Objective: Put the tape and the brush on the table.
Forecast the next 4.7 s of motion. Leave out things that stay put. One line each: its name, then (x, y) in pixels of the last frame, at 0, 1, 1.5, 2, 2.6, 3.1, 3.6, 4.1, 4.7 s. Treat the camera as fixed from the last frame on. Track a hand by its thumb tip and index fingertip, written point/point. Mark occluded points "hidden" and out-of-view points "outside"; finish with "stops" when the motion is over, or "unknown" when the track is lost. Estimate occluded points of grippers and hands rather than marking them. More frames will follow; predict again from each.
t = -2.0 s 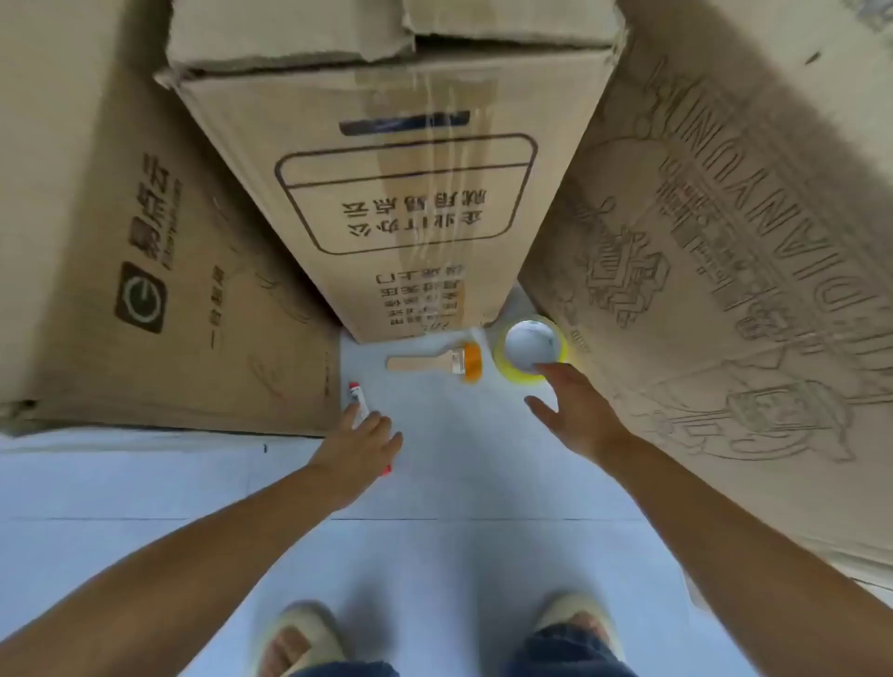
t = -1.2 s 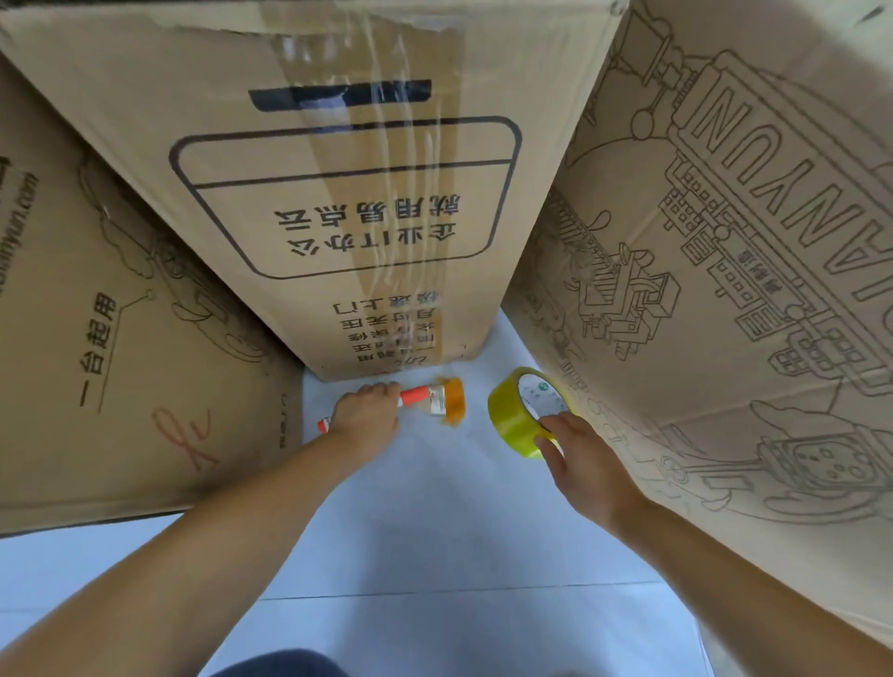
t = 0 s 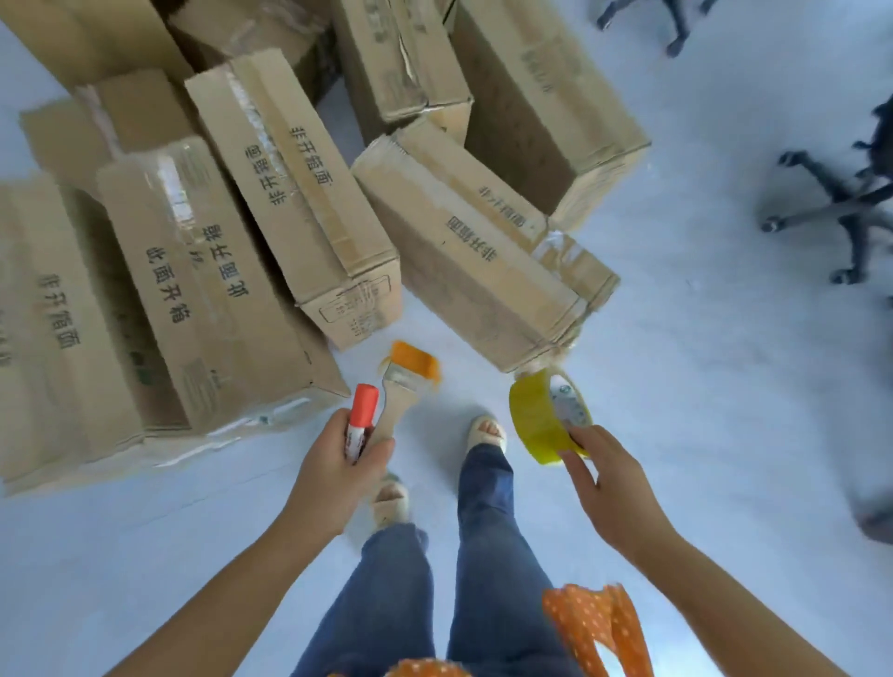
yellow tape roll: (550, 415) outside outside hidden hidden outside outside outside outside
wooden brush with orange bristles: (399, 394) outside outside outside outside outside outside outside outside
red and white marker: (356, 430) outside outside outside outside outside outside outside outside
left hand: (388, 434)/(369, 446) outside outside outside outside outside outside outside outside
right hand: (564, 450)/(558, 440) outside outside unknown

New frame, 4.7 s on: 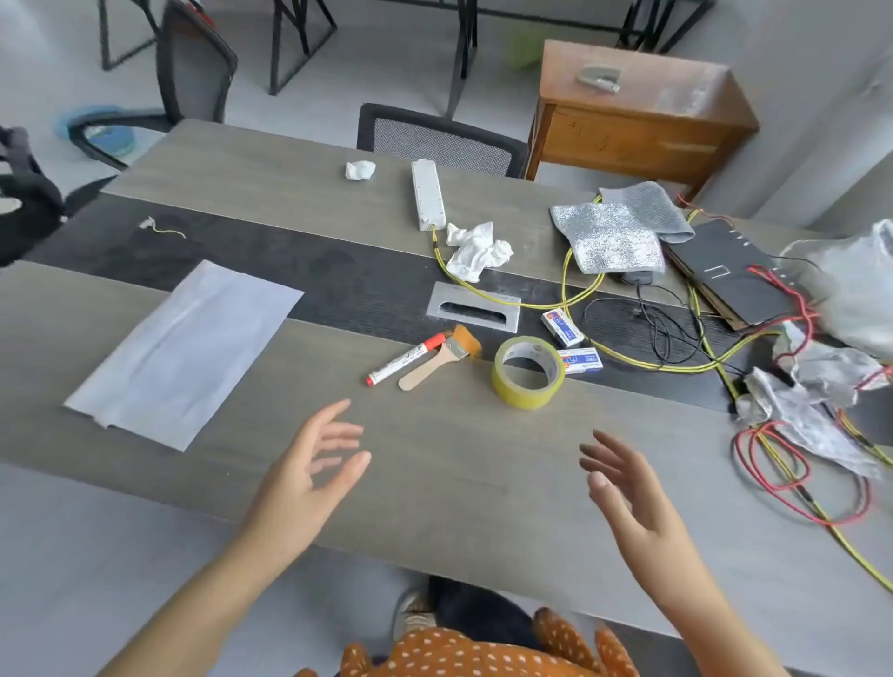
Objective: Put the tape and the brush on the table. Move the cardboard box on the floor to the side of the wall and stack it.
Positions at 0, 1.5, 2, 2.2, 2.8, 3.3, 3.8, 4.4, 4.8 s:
right hand: (597, 478)/(587, 430) outside outside outside outside outside outside outside outside

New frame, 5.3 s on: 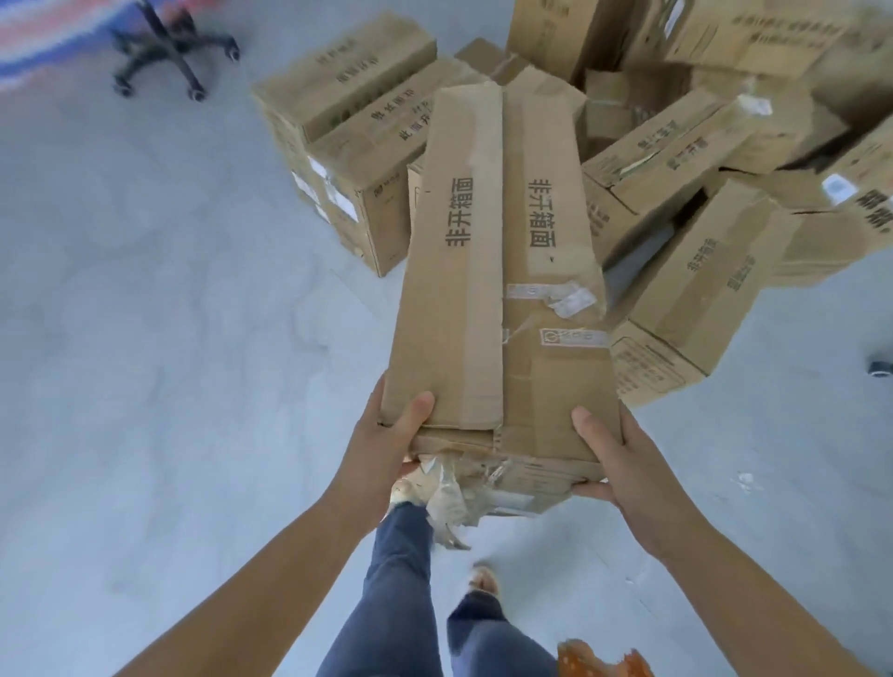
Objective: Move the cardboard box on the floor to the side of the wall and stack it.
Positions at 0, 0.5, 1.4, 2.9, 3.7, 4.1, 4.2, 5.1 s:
cardboard box with loose hanging tape: (502, 293) (287, 461) hidden outside outside outside stops
left hand: (432, 390)/(420, 363) outside unknown
right hand: (574, 407)/(576, 379) outside/(374, 633) unknown

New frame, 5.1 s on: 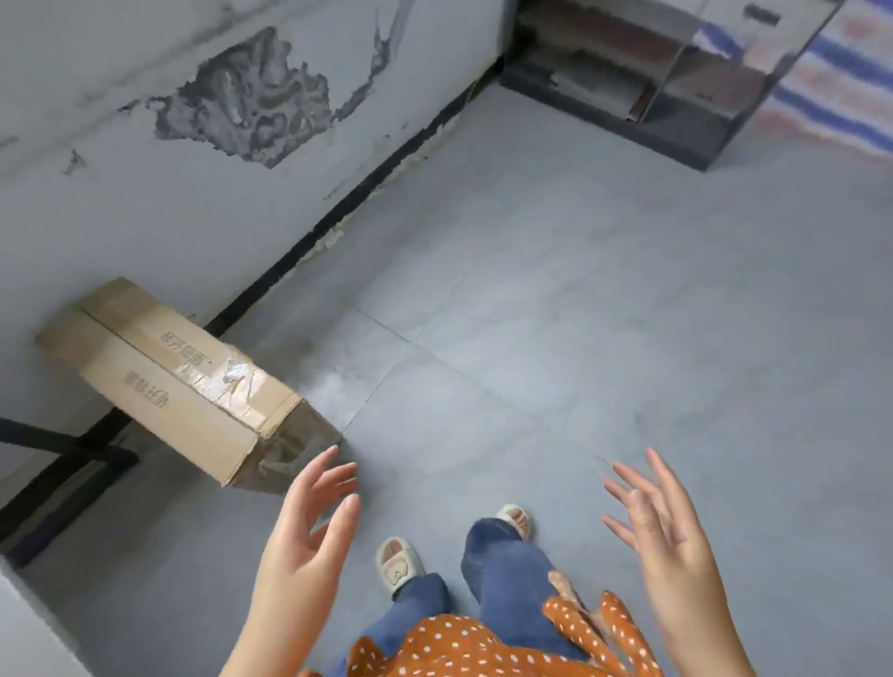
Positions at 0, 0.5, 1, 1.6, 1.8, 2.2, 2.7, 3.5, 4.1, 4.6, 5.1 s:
left hand: (365, 510)/(359, 453) outside outside outside outside outside outside outside outside outside unknown
right hand: (659, 515)/(651, 444) outside outside outside outside unknown

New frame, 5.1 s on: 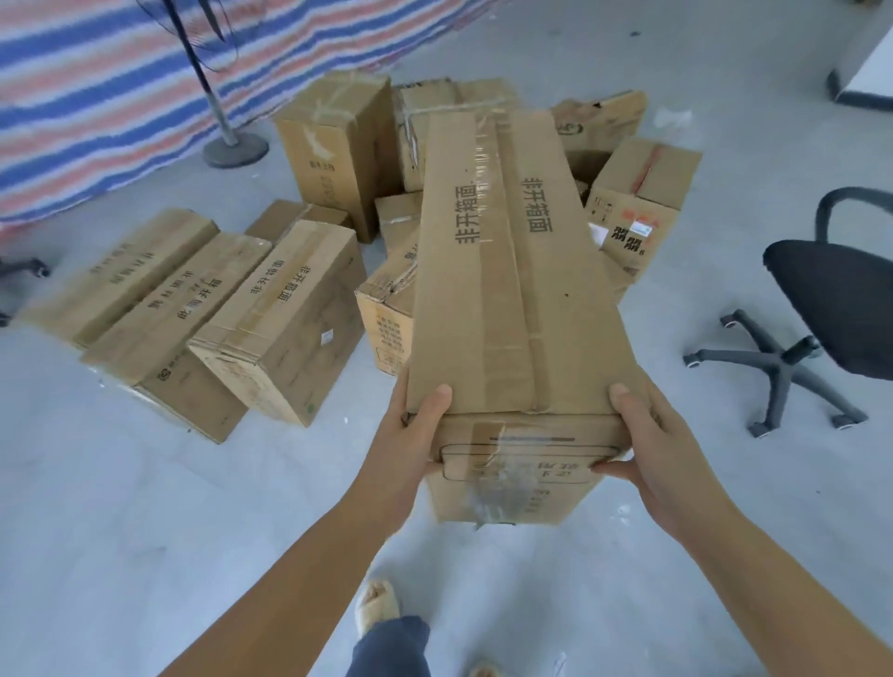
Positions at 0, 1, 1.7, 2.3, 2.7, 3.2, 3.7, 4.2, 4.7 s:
long taped cardboard box: (513, 300) outside hidden hidden hidden hidden hidden hidden hidden
right hand: (614, 382)/(605, 359) outside unknown

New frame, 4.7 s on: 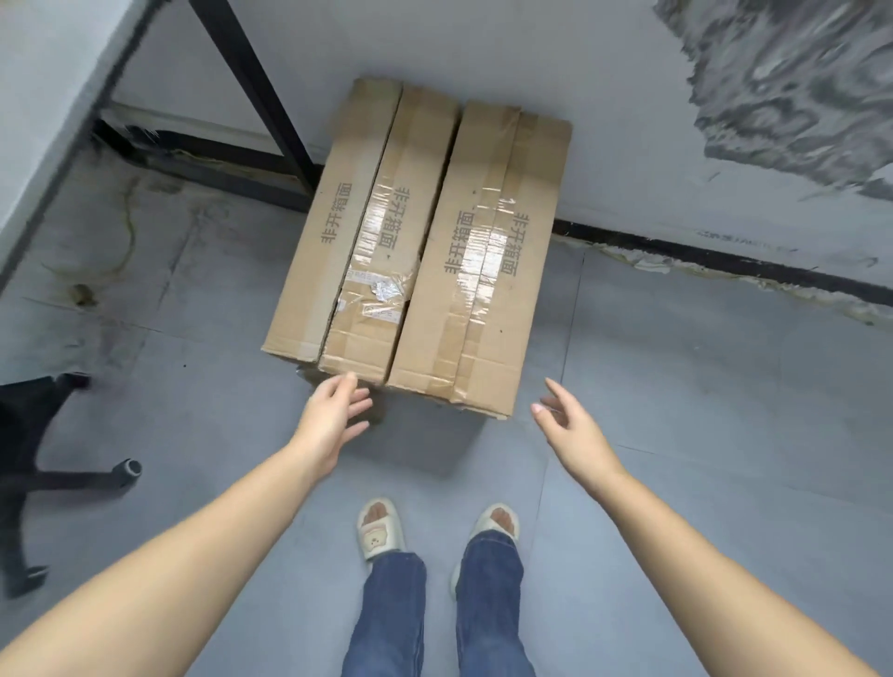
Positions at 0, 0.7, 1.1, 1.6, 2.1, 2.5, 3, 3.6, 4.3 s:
left hand: (355, 375)/(360, 375) outside unknown

